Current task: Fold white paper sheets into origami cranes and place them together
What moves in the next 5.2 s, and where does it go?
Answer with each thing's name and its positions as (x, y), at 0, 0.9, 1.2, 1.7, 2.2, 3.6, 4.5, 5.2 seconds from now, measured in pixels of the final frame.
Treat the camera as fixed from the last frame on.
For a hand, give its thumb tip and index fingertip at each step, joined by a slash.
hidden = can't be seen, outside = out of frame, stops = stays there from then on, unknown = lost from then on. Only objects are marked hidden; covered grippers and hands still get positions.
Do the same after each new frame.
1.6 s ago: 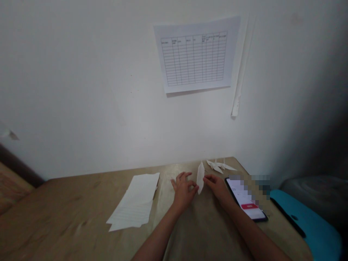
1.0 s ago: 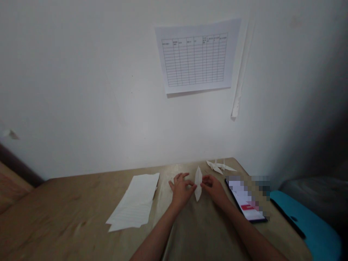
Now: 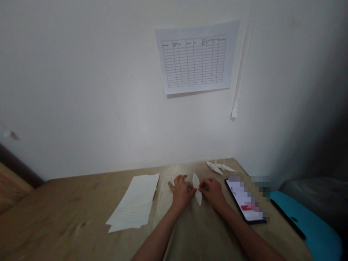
left hand: (194, 190)/(193, 191) (195, 188)/(194, 186) (196, 191)/(194, 187) (197, 198)/(194, 187) (198, 206)/(194, 187) (200, 200)/(197, 182) (199, 200)/(195, 175) (199, 199)/(197, 185)
right hand: (201, 189)/(200, 188) (200, 186)/(197, 185) (200, 189)/(197, 185) (199, 196)/(197, 185) (201, 205)/(198, 185) (204, 191)/(199, 191) stops

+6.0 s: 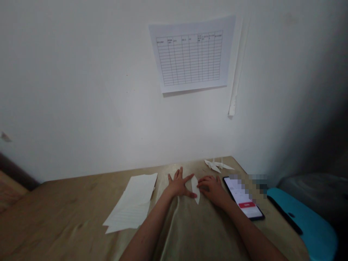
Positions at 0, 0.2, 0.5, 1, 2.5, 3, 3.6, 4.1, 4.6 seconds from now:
left hand: (197, 199)/(192, 175) (197, 199)/(193, 176) (195, 199)/(193, 184) (195, 201)/(193, 184) (193, 185)/(194, 186) (193, 186)/(192, 186) (193, 185)/(193, 185) (194, 185)/(192, 185) (194, 185)/(193, 183)
right hand: (202, 189)/(197, 188) (202, 190)/(196, 189) (202, 189)/(196, 191) (201, 186)/(196, 188) (200, 183)/(199, 184) stops

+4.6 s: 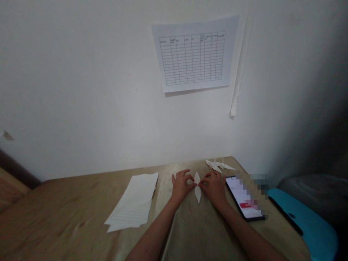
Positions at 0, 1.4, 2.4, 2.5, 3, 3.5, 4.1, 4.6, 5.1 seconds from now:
left hand: (195, 185)/(194, 182) (197, 186)/(196, 177) (195, 183)/(195, 176) (196, 185)/(195, 177) (197, 188)/(195, 176) (197, 187)/(194, 172) (197, 188)/(195, 174) (196, 187)/(195, 173) (195, 183)/(194, 170)
right hand: (200, 183)/(200, 184) (200, 184)/(197, 176) (201, 184)/(199, 177) (201, 185)/(199, 178) (203, 185)/(199, 180) (202, 185)/(199, 179) stops

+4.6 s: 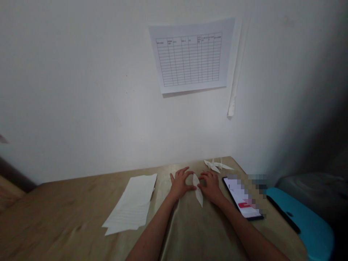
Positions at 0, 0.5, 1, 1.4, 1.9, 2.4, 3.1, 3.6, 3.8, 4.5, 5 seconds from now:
white folded origami paper: (198, 189) (199, 186) (197, 180) (197, 182) (199, 183) (200, 190) (199, 191) (199, 190) (199, 190) (198, 186) (198, 185)
left hand: (195, 188)/(194, 174) (194, 184)/(192, 171) (194, 183)/(193, 173) (193, 184)/(194, 178) (195, 182)/(195, 180) (196, 186)/(195, 176) (198, 190)/(195, 183) (196, 190)/(196, 186) (196, 195)/(196, 187) (197, 196)/(196, 187) (196, 191)/(196, 189)
right hand: (200, 185)/(198, 180) (201, 181)/(198, 177) (201, 181)/(202, 182) (201, 183)/(200, 185) (204, 183)/(200, 183) (202, 186)/(199, 184) (201, 186)/(200, 186) stops

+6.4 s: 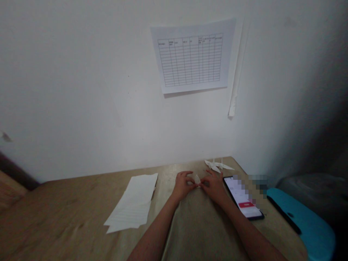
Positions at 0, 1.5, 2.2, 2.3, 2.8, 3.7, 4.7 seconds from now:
left hand: (198, 186)/(196, 185) (196, 186)/(197, 182) (196, 186)/(197, 183) (196, 186)/(196, 182) (196, 186)/(197, 179) (196, 187)/(196, 175) (197, 186)/(197, 175)
right hand: (201, 184)/(200, 184) (202, 183)/(199, 184) (201, 184)/(199, 183) (201, 184)/(199, 182) (201, 184)/(199, 180) (202, 183)/(199, 179) (201, 184)/(198, 176)

